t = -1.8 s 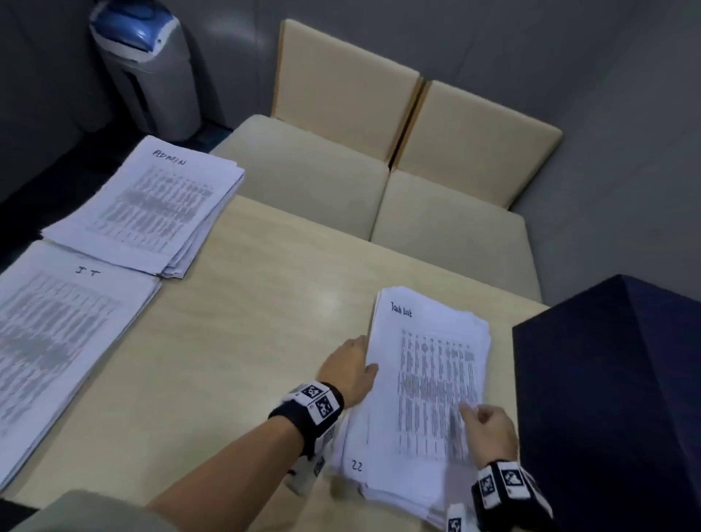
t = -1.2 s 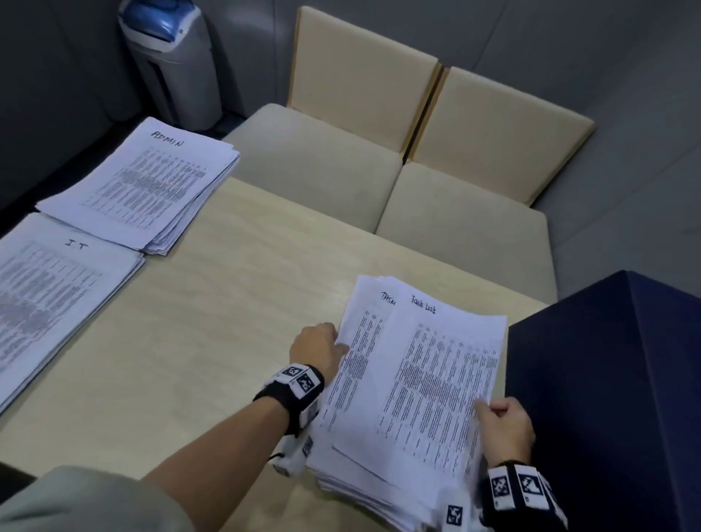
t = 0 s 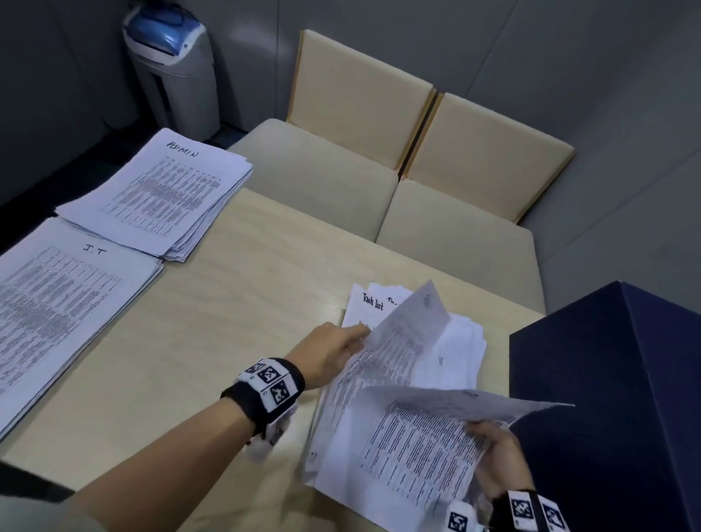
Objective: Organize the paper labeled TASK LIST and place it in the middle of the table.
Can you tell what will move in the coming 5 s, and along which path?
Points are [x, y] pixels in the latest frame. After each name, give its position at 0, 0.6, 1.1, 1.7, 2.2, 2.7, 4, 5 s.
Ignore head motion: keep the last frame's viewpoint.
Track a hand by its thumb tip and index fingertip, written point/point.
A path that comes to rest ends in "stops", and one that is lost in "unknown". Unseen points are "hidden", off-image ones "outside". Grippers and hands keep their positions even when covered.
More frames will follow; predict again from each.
bunch of papers labeled TASK LIST: [414, 439] [413, 404] [420, 396] [420, 425] [419, 405] [424, 393] [415, 407] [417, 431]
left hand: [360, 341]/[355, 350] [354, 338]/[334, 348] [384, 314]/[381, 355] [358, 337]/[346, 344] [383, 331]/[352, 341] [354, 311]/[351, 330] [377, 312]/[378, 349] [377, 353]/[355, 349]
right hand: [463, 431]/[456, 419] [450, 414]/[452, 394] [443, 399]/[448, 390] [464, 424]/[467, 407] [461, 410]/[455, 394] [459, 407]/[468, 395] [445, 395]/[445, 385] [469, 416]/[468, 403]

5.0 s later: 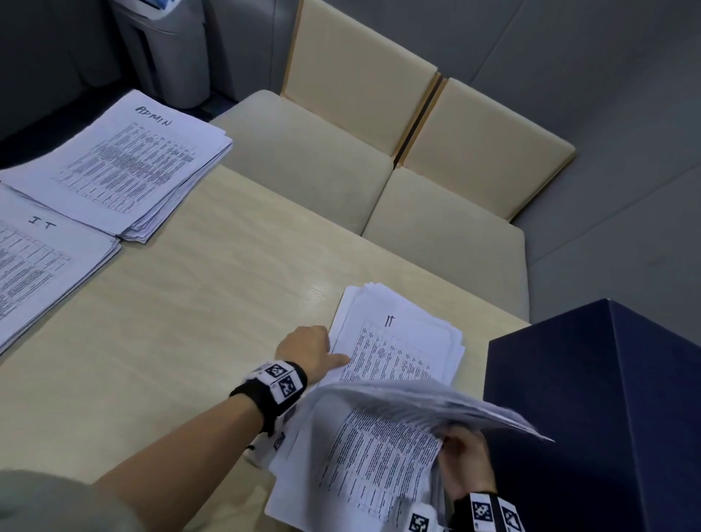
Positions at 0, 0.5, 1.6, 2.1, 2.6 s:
bunch of papers labeled TASK LIST: [381, 444] [387, 415] [300, 248] [239, 218] [230, 204]
left hand: [348, 356]/[325, 350] [348, 312]/[335, 344] [253, 249]/[251, 251] [236, 230]/[220, 209] [272, 256]/[256, 227]
right hand: [438, 430]/[438, 416] [429, 402]/[435, 392] [359, 279]/[385, 271] unknown

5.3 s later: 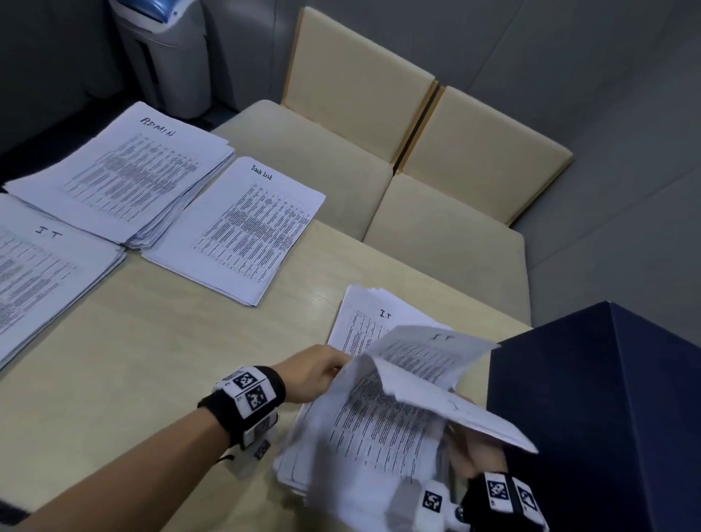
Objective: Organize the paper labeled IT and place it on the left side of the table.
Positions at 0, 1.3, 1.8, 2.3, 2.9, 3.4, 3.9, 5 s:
bunch of papers labeled IT: [389, 417] [383, 430] [391, 434] [388, 398] [383, 414] [387, 434] [388, 426] [393, 424]
left hand: [342, 374]/[348, 391] [343, 343]/[337, 351] [316, 332]/[311, 335] [333, 321]/[316, 343] [352, 325]/[361, 343] [347, 348]/[334, 339] [374, 349]/[368, 379] [334, 335]/[329, 346]

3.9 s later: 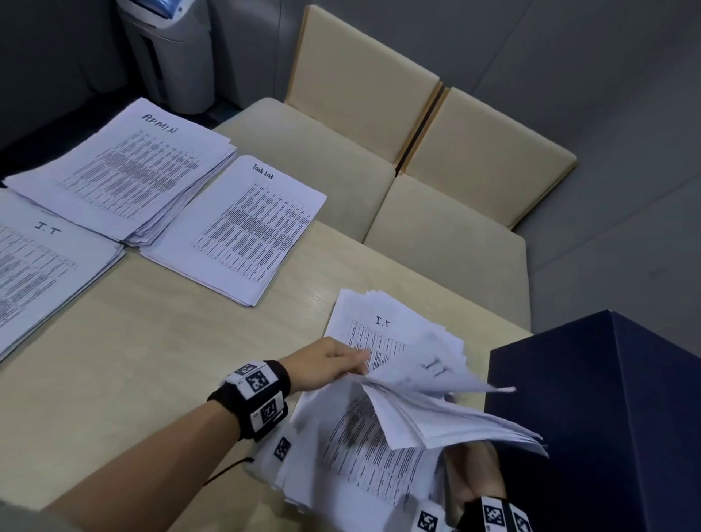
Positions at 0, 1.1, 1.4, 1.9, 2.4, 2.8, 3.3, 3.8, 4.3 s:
left hand: [372, 353]/[365, 383] [331, 337]/[326, 348] [370, 368]/[369, 372] [359, 330]/[363, 353] [339, 360]/[324, 349] [353, 348]/[330, 358] [340, 350]/[322, 350] [329, 348]/[327, 354] [364, 347]/[360, 362]
right hand: [455, 435]/[448, 418] [441, 433]/[435, 424] [448, 430]/[442, 410] [440, 428]/[450, 417] [506, 471]/[480, 467] [444, 419]/[435, 400] [445, 424]/[447, 421] [447, 419]/[458, 421] [448, 421]/[448, 417]

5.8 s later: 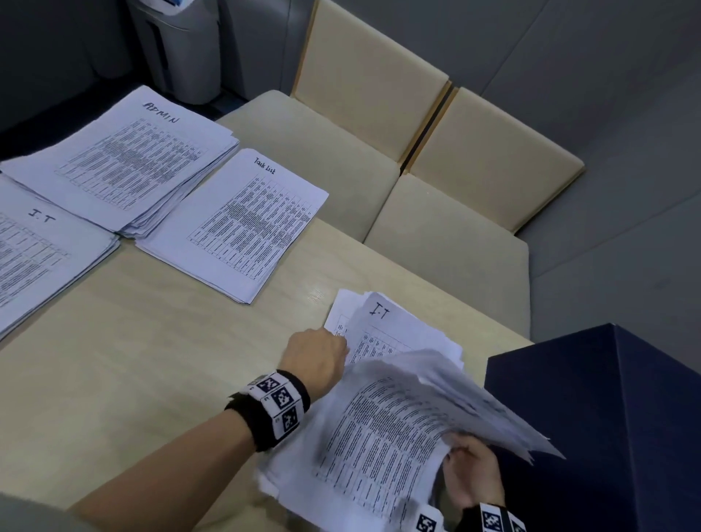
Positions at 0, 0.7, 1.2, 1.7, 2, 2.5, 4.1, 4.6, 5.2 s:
bunch of papers labeled IT: [383, 433] [382, 443] [381, 454] [386, 443] [380, 435] [378, 436] [380, 427] [384, 453] [380, 442]
left hand: [350, 338]/[333, 354] [381, 354]/[357, 387] [348, 374]/[339, 373] [371, 353]/[351, 383] [338, 356]/[320, 364] [359, 374]/[338, 361] [340, 331]/[353, 340] [344, 352]/[327, 350] [369, 356]/[364, 387]

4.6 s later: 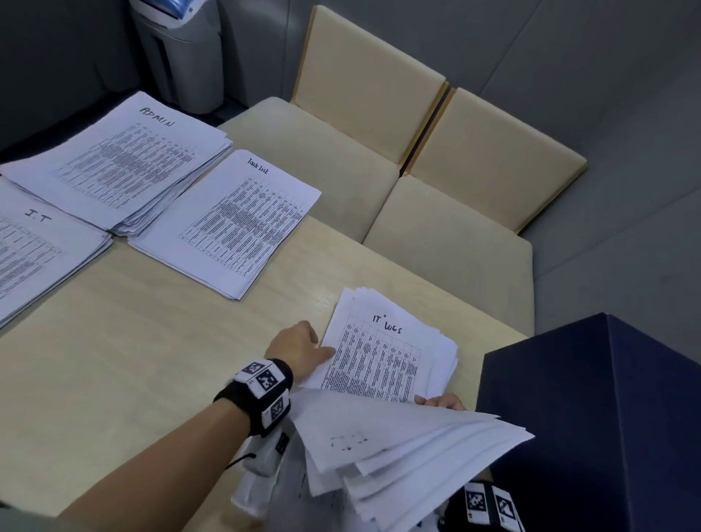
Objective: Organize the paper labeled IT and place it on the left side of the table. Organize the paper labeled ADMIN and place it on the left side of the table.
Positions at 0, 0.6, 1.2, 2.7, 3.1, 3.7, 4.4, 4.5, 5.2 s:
bunch of papers labeled IT: [378, 452] [373, 440] [410, 371] [184, 299] outside outside stops
bunch of papers labeled ADMIN: hidden [364, 354] [364, 354] [364, 354] [364, 354] [364, 354] [364, 394] [367, 398] [362, 425]
left hand: [333, 346]/[316, 345] [355, 349]/[349, 379] [369, 320]/[370, 305] [33, 309]/[43, 305] outside [173, 302]/[168, 302] [317, 349]/[303, 357] [307, 351]/[298, 357] [306, 345]/[295, 358]

